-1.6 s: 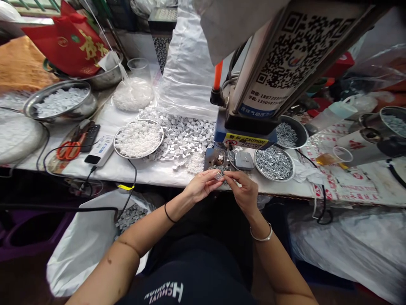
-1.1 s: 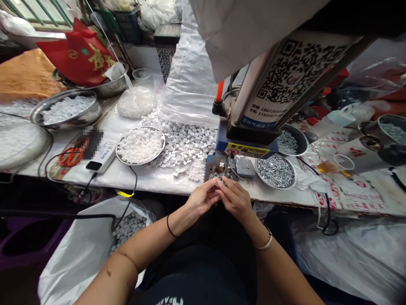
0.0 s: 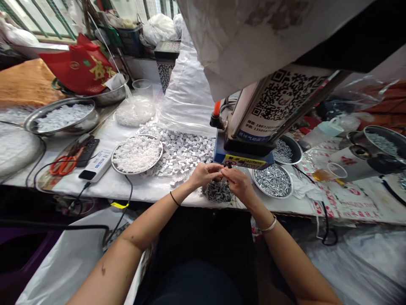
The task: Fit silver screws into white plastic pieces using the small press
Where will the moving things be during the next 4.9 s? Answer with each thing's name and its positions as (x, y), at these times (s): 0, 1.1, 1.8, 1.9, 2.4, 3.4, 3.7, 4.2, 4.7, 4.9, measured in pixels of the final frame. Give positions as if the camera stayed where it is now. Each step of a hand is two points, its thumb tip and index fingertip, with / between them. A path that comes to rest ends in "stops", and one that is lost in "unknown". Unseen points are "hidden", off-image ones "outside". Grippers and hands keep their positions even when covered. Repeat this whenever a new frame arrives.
white plastic piece: hidden hidden hidden hidden hidden hidden hidden (171, 179) (214, 195) (214, 195)
silver screw: hidden hidden hidden hidden (265, 181) (221, 185) (212, 189) (215, 193) hidden hidden
left hand: (223, 175)/(224, 169) (223, 176)/(222, 172) (219, 170)/(221, 168) (221, 171)/(220, 170) (218, 179)/(214, 175) (219, 185)/(218, 187) (208, 185)/(210, 191) (178, 179)/(178, 175) (213, 193)/(214, 193) (212, 194)/(214, 195)
right hand: (226, 175)/(218, 172) (247, 191)/(240, 177) (262, 179)/(262, 178) (263, 179)/(262, 180) (266, 182)/(264, 179) (222, 185)/(220, 184) (216, 191)/(212, 189) (216, 194)/(217, 191) (217, 197)/(214, 196) (216, 202)/(211, 196)

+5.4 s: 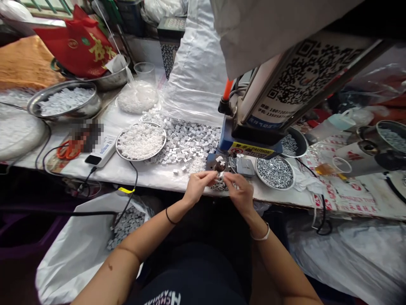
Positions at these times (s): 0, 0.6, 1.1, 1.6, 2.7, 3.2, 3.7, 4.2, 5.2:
white plastic piece: (221, 175) (223, 161) (224, 160) (224, 161) (222, 160) hidden hidden hidden hidden
silver screw: hidden hidden hidden hidden hidden hidden (267, 173) (226, 177) (214, 178)
left hand: (215, 171)/(217, 172) (221, 157)/(225, 156) (225, 164)/(227, 159) (227, 166)/(226, 162) (224, 162)/(222, 158) (219, 180)/(214, 175) (215, 180)/(218, 180) (219, 179)/(220, 177) (189, 169)/(188, 168)
right hand: (225, 178)/(222, 173) (225, 162)/(221, 161) (232, 165)/(224, 158) (242, 176)/(235, 167) (226, 163)/(221, 162) (269, 175)/(268, 177) (267, 172)/(267, 171) (228, 181)/(229, 173) (216, 182)/(214, 179)

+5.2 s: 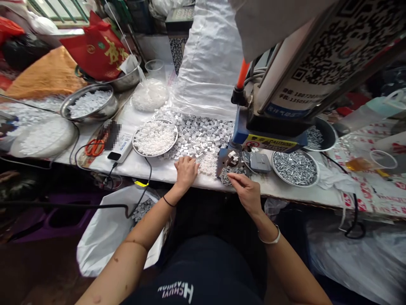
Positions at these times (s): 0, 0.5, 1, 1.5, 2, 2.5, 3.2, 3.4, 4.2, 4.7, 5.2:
white plastic piece: hidden (222, 178) (227, 177) (226, 173) (235, 155) (236, 156) (237, 156) (238, 155) (237, 155) (236, 159) hidden
left hand: (200, 165)/(200, 164) (222, 175)/(221, 174) (226, 174)/(227, 174) (225, 173)/(225, 174) (232, 153)/(234, 149) (237, 160)/(239, 152) (240, 162)/(240, 156) (240, 162)/(240, 156) (234, 155)/(234, 151) (232, 160)/(233, 157) (228, 172)/(229, 175)
right hand: (229, 178)/(226, 176) (227, 177)/(224, 175) (233, 178)/(227, 175) (228, 183)/(222, 175) (242, 157)/(241, 155) (239, 159)/(235, 159) (260, 178)/(252, 165) (251, 166)/(247, 159) (239, 156)/(241, 156) (261, 164)/(258, 161) (290, 168)/(290, 170)

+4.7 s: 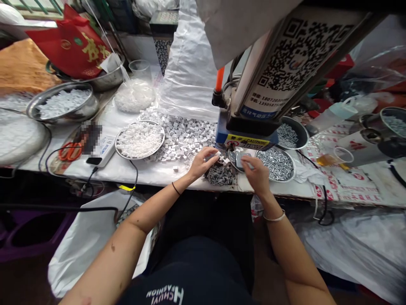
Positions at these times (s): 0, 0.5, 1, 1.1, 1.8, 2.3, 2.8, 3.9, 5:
white plastic piece: hidden hidden hidden hidden hidden hidden (213, 178) (223, 153) (222, 156)
left hand: (218, 159)/(219, 156) (215, 170)/(215, 174) (217, 173)/(216, 176) (217, 174)/(217, 177) (216, 174)/(218, 178) (176, 167)/(178, 168) (212, 174)/(212, 175) (220, 152)/(224, 150) (225, 161)/(226, 155)
right hand: (245, 162)/(242, 159) (271, 165)/(271, 166) (223, 177)/(219, 170) (220, 176)/(217, 169) (216, 176)/(212, 174) (216, 176)/(216, 172) (218, 177)/(213, 174) (225, 154)/(223, 154) (243, 171)/(237, 163)

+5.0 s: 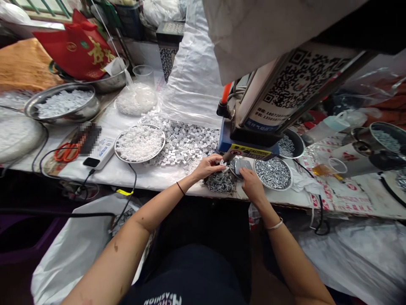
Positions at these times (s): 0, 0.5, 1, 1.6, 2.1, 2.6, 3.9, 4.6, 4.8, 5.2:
white plastic piece: hidden hidden hidden hidden hidden hidden (213, 180) (223, 160) stops
silver screw: hidden hidden hidden (240, 176) (217, 179) (217, 181) hidden hidden hidden hidden
left hand: (226, 167)/(226, 161) (233, 163)/(229, 166) (227, 160)/(229, 160) (218, 178)/(218, 179) (220, 183)/(219, 183) (215, 177)/(217, 182) (213, 179)/(214, 181) (224, 167)/(223, 154) stops
right hand: (243, 178)/(236, 169) (227, 170)/(229, 170) unknown

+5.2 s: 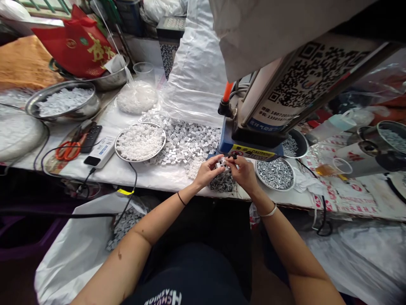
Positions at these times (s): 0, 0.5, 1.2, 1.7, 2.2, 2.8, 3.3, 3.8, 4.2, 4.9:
left hand: (225, 168)/(224, 156) (224, 167)/(223, 157) (226, 166)/(226, 161) (219, 162)/(221, 156) (228, 154)/(228, 156) (228, 157)/(226, 162) (227, 163)/(228, 161) (216, 169)/(215, 168) (216, 177)/(217, 179) (216, 177)/(217, 179)
right hand: (227, 161)/(223, 162) (227, 165)/(220, 166) (246, 176)/(239, 165) (229, 181)/(223, 175) (230, 158)/(230, 158) (227, 159)/(231, 163) (227, 167)/(227, 169) (255, 171)/(254, 166) (269, 176)/(268, 177) (257, 177)/(258, 173)

